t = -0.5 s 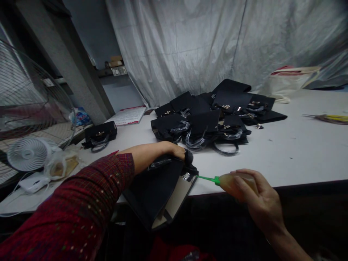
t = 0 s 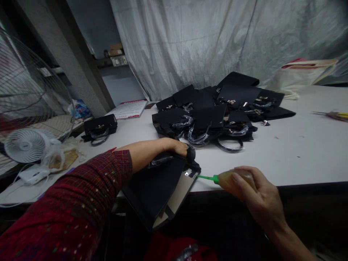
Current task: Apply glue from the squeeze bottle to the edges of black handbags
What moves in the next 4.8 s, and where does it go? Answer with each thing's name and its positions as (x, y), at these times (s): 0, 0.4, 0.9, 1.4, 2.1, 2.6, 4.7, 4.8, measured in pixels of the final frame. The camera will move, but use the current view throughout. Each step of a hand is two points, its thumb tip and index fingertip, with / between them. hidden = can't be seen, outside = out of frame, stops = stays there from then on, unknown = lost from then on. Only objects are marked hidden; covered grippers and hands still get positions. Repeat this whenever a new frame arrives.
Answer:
glue squeeze bottle with green nozzle: (234, 182) (235, 180) (229, 196) (233, 191) (227, 211) (222, 219) (226, 208) (227, 212)
right hand: (235, 173)/(235, 171) (235, 173)/(236, 172) (231, 186)/(229, 181) (234, 190)/(234, 184) (229, 203)/(227, 193) (224, 217)/(222, 201) (225, 197)/(224, 191) (228, 201)/(225, 193)

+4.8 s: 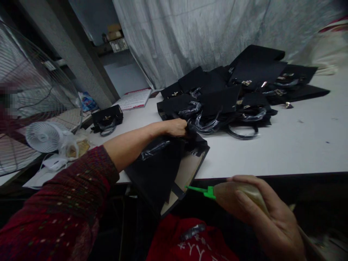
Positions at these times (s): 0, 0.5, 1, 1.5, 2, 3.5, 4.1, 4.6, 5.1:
glue squeeze bottle with green nozzle: (237, 199) (244, 179) (226, 176) (218, 175) (222, 175) (220, 188) (220, 188) (216, 195) (217, 198)
black handbag with beige interior: (166, 170) (168, 150) (169, 153) (168, 153) (167, 154) (160, 158) (159, 157) (159, 158) (158, 160)
left hand: (190, 138)/(184, 139) (170, 125)/(168, 130) (167, 132)/(168, 135) (163, 138)/(164, 142) (164, 139)/(165, 143) (157, 145)/(156, 151) (154, 146)/(153, 153) (154, 146)/(152, 153) (150, 149)/(149, 156)
right hand: (239, 188)/(236, 180) (245, 172)/(244, 166) (224, 169)/(225, 164) (221, 166)/(222, 164) (221, 171)/(222, 165) (220, 181)/(219, 175) (221, 182)/(219, 175) (218, 186)/(216, 179) (216, 191)/(214, 182)

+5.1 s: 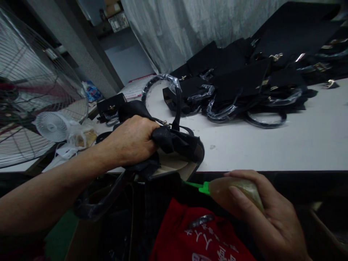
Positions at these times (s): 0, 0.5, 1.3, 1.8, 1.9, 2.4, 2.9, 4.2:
glue squeeze bottle with green nozzle: (233, 196) (235, 190) (229, 197) (229, 182) (231, 179) (242, 174) (241, 171) (234, 187)
black handbag with beige interior: (164, 152) (163, 156) (162, 161) (161, 157) (161, 155) (169, 160) (170, 161) (170, 163)
left hand: (154, 139)/(154, 148) (149, 142)/(149, 150) (145, 149)/(145, 157) (139, 144)/(140, 149) (139, 142)/(141, 146) (151, 173)/(157, 176) (153, 174)/(161, 174) (153, 178)/(154, 181)
right hand: (233, 188)/(229, 177) (234, 187)/(231, 175) (231, 187)/(227, 179) (230, 176)/(228, 171) (231, 171)/(230, 166) (243, 166)/(241, 162) (243, 165)/(241, 161) (236, 175)/(232, 172)

